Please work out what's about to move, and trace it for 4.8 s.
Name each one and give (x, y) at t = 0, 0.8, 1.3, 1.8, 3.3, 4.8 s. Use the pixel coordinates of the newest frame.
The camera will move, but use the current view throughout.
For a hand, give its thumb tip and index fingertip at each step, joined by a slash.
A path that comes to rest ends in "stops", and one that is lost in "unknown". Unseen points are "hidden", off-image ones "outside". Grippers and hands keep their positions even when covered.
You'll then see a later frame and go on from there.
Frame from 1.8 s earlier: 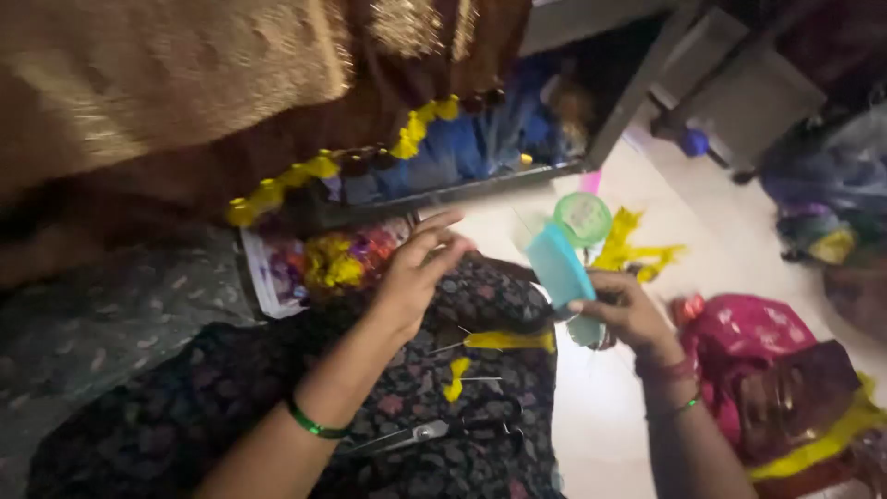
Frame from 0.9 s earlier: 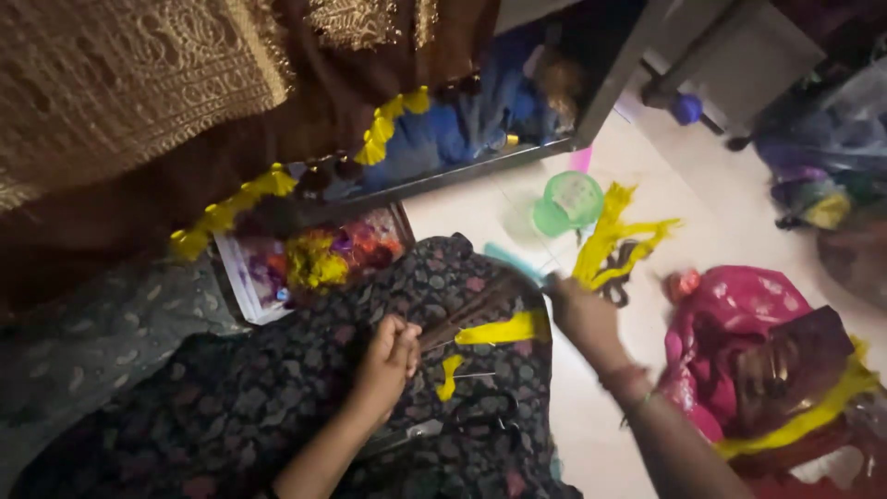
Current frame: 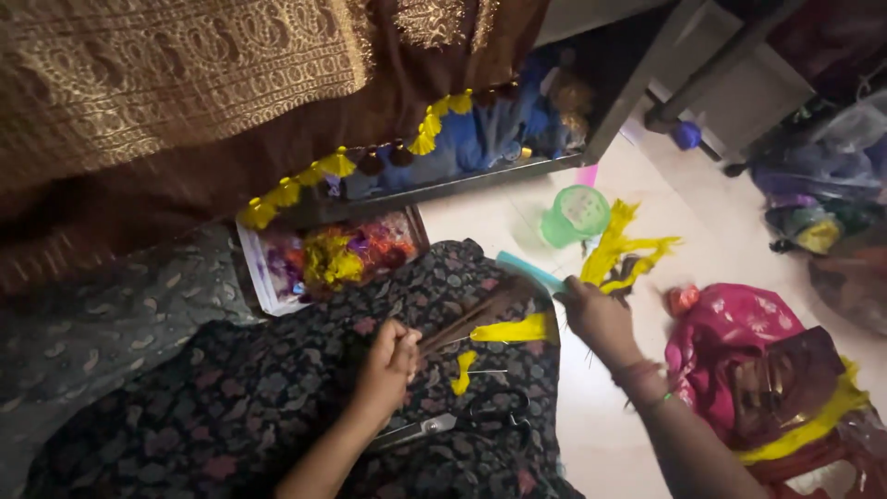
light blue comb: (538, 274) (363, 433) stops
brown thread bundle: (464, 319) (372, 313) (416, 219) (317, 254) (257, 239) (397, 294)
brown and gold saree: (222, 90) (222, 90) (222, 90) (207, 101) (203, 92) (227, 95)
left hand: (414, 335)/(416, 344) (379, 329)/(370, 286) (299, 260)/(281, 250) (270, 239)/(281, 239) (245, 222)/(278, 218) (286, 242)/(290, 238)
right hand: (562, 304)/(563, 288) (399, 316)/(390, 301) (588, 94)/(583, 104) (343, 236)/(328, 243) (275, 178)/(293, 173) (504, 366)/(496, 359)

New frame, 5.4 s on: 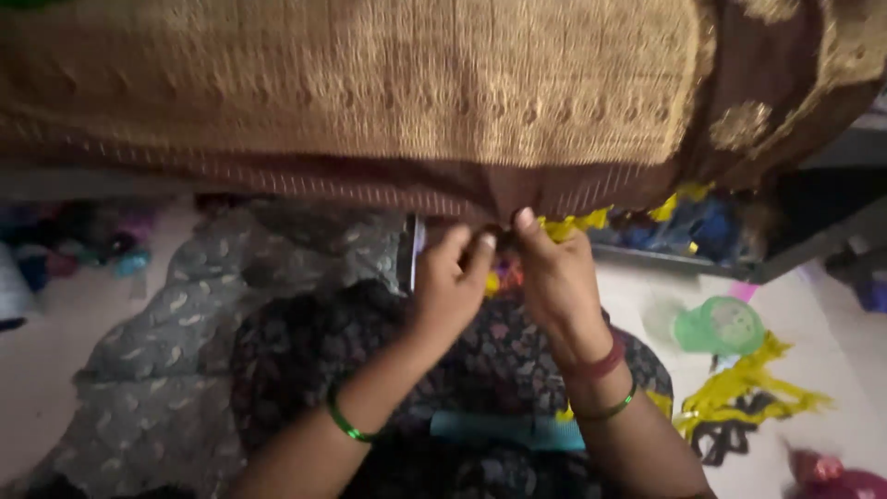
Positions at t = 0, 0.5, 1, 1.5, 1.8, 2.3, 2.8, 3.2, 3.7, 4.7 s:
light blue comb: (506, 430) (506, 430) (532, 353) (569, 237) (566, 258) (519, 367) (456, 378) stops
brown thread bundle: (502, 247) (502, 264) (471, 251) (474, 238) (477, 246) (480, 265) (488, 265) (506, 275) (489, 275) (476, 257)
brown and gold saree: (450, 90) (431, 169) (438, 110) (418, 66) (421, 79) (430, 76) (416, 82) (430, 95) (418, 90) (407, 88)
left hand: (490, 238)/(487, 233) (499, 213)/(499, 199) (501, 205)/(505, 224) (494, 206)/(494, 219) (493, 213)/(486, 228) (499, 220)/(491, 238) (493, 255)/(491, 261) (507, 236)/(515, 242) (504, 227)/(512, 224) (481, 217)/(490, 221)
right hand: (522, 216)/(509, 220) (518, 412)/(496, 397) (543, 365)/(515, 345) (564, 246)/(530, 226) (560, 266)/(527, 242) (519, 386)/(486, 367) (504, 200)/(489, 222) (512, 253)/(498, 261) (692, 0)/outside (781, 295)/(775, 292)

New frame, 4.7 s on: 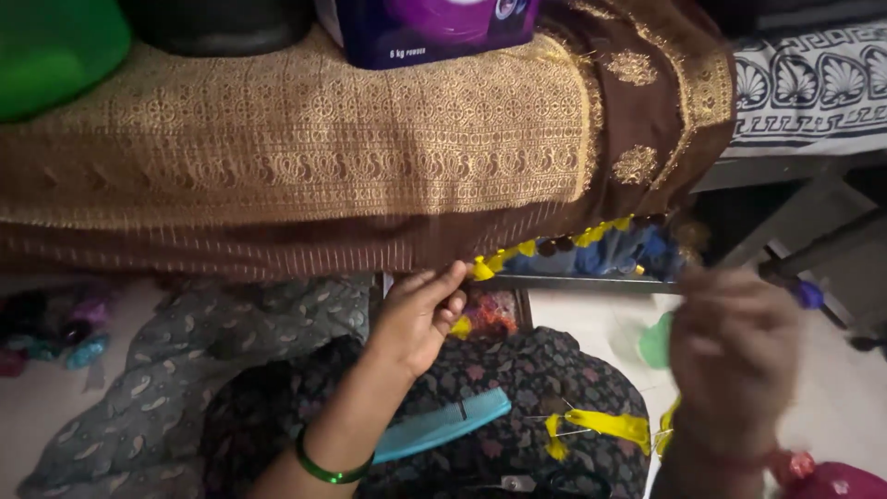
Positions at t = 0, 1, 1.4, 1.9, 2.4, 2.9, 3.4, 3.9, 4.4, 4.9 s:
brown thread bundle: (455, 308) (461, 317) (442, 324) (448, 321) (443, 329) (450, 331) (443, 295) (455, 330) (442, 312) (445, 313)
thin gold thread: hidden (476, 321) (507, 289) hidden hidden hidden hidden (468, 284) stops
left hand: (456, 270)/(465, 273) (465, 274)/(475, 281) (458, 272)/(459, 274) (465, 280)/(469, 281) (466, 284)/(465, 291) (463, 292)/(470, 286) (439, 285)/(434, 278) (456, 289)/(459, 281) (450, 295)/(446, 285) (458, 293)/(456, 290)
right hand: (721, 326)/(715, 324) (480, 340)/(480, 319) (562, 320)/(553, 311) (522, 323)/(519, 304) (522, 312)/(514, 300) (460, 301)/(450, 275) (441, 267)/(438, 251) (491, 289)/(488, 279) (475, 301)/(446, 286) (468, 292)/(459, 267)

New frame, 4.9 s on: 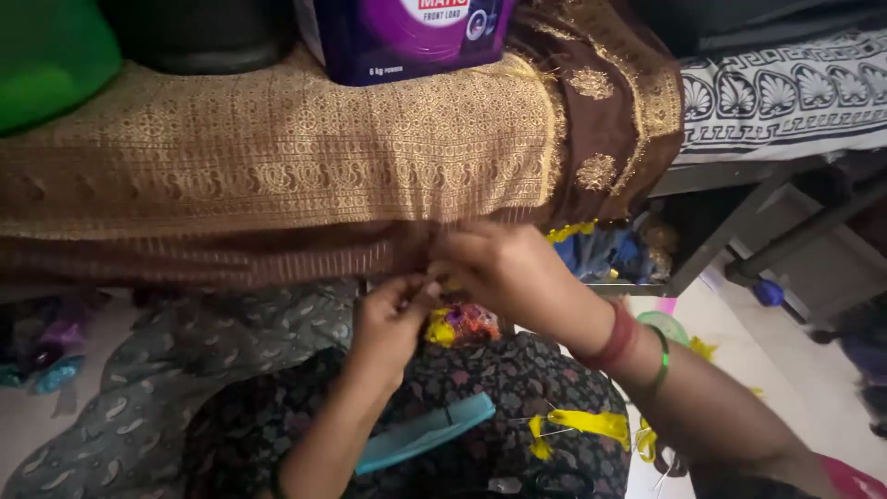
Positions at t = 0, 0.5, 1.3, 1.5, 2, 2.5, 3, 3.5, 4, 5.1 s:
brown thread bundle: (423, 308) (430, 314) (439, 312) (446, 312) (446, 308) hidden hidden hidden hidden (458, 293)
brown and gold saree: (353, 166) (364, 166) (359, 166) (370, 168) (377, 165) (380, 166) (375, 163) stops
thin gold thread: (447, 285) (448, 288) (448, 276) (451, 278) (434, 297) hidden hidden hidden hidden (452, 260)
left hand: (435, 288)/(433, 285) (433, 288)/(434, 283) (444, 284)/(446, 279) (448, 288)/(442, 282) (451, 286)/(442, 285) (453, 291)/(446, 290) (447, 294)/(447, 287) (435, 287)/(430, 285) (446, 302)/(444, 294) (433, 262)/(429, 259)
right hand: (441, 282)/(432, 259) (494, 318)/(463, 299) (462, 271)/(459, 267) (463, 275)/(459, 279) (462, 274)/(460, 281) (456, 274)/(462, 273) (474, 293)/(455, 270) (458, 297)/(439, 273) (473, 264)/(467, 257) (483, 274)/(467, 259)

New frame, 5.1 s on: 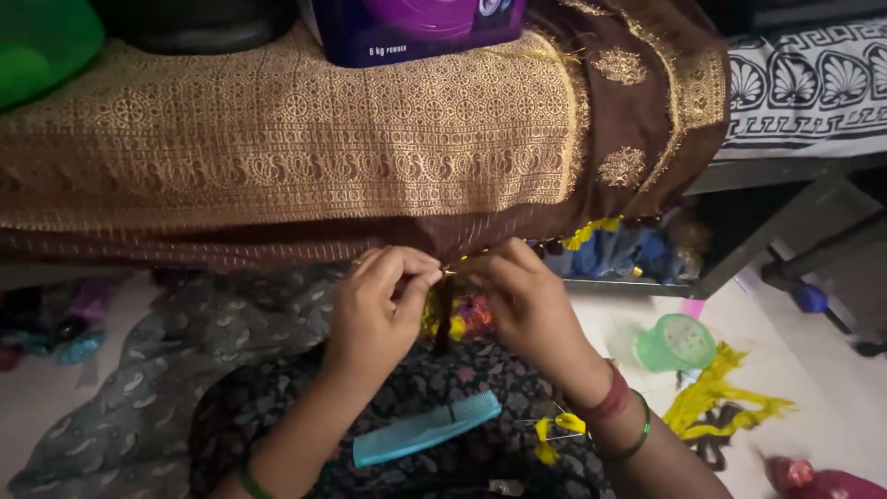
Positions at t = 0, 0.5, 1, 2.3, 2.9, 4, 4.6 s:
black-handled scissors: (506, 487) (506, 487) (506, 487) (506, 487) (506, 487) hidden (550, 350)
brown thread bundle: (443, 316) (443, 316) (443, 316) (443, 316) hidden (409, 311) (408, 295)
thin gold thread: (452, 272) (457, 274) (460, 281) (459, 284) (459, 304) (423, 272) hidden
left hand: (431, 273)/(426, 270) (442, 272)/(439, 274) (450, 287)/(445, 281) (428, 276)/(425, 276) (452, 317)/(451, 309) (415, 281)/(409, 283) (405, 269)/(407, 272)
right hand: (486, 287)/(468, 271) (492, 290)/(476, 274) (468, 282)/(468, 257) (487, 277)/(496, 277) (470, 361)/(465, 348) unknown

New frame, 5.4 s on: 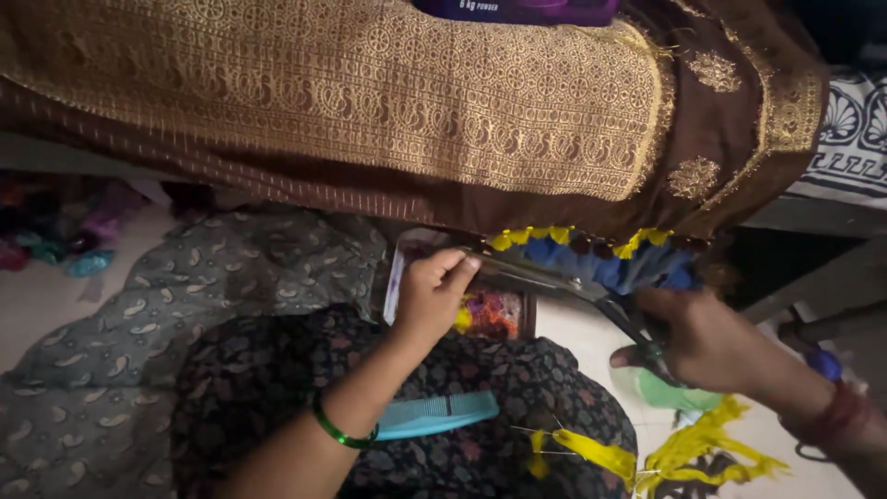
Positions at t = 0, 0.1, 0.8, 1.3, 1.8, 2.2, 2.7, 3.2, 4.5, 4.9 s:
light blue comb: (430, 414) (430, 414) (430, 414) (430, 414) (430, 414) (430, 414) (430, 414) (430, 414) (718, 438) (652, 405)
black-handled scissors: (589, 292) (587, 287) (579, 429) hidden hidden hidden hidden hidden hidden hidden
brown thread bundle: (464, 274) (462, 276) (436, 383) (394, 399) (481, 298) (492, 301) (530, 328) (477, 347) (635, 378) (579, 404)
left hand: (475, 262)/(477, 259) (475, 263)/(479, 264) (429, 361)/(437, 373) (370, 433)/(383, 444) (422, 307)/(415, 293) (458, 337)/(459, 308) (429, 348)/(419, 343) (459, 368)/(471, 359) (635, 368)/(640, 375) (564, 405)/(567, 413)
right hand: (612, 362)/(629, 320) (607, 355)/(630, 315) (626, 478)/(622, 447) (468, 386)/(453, 373) (519, 297)/(522, 288) (500, 315)/(508, 301) (669, 306)/(668, 307) (495, 360)/(500, 350) (706, 462)/(705, 451) (656, 445)/(659, 433)

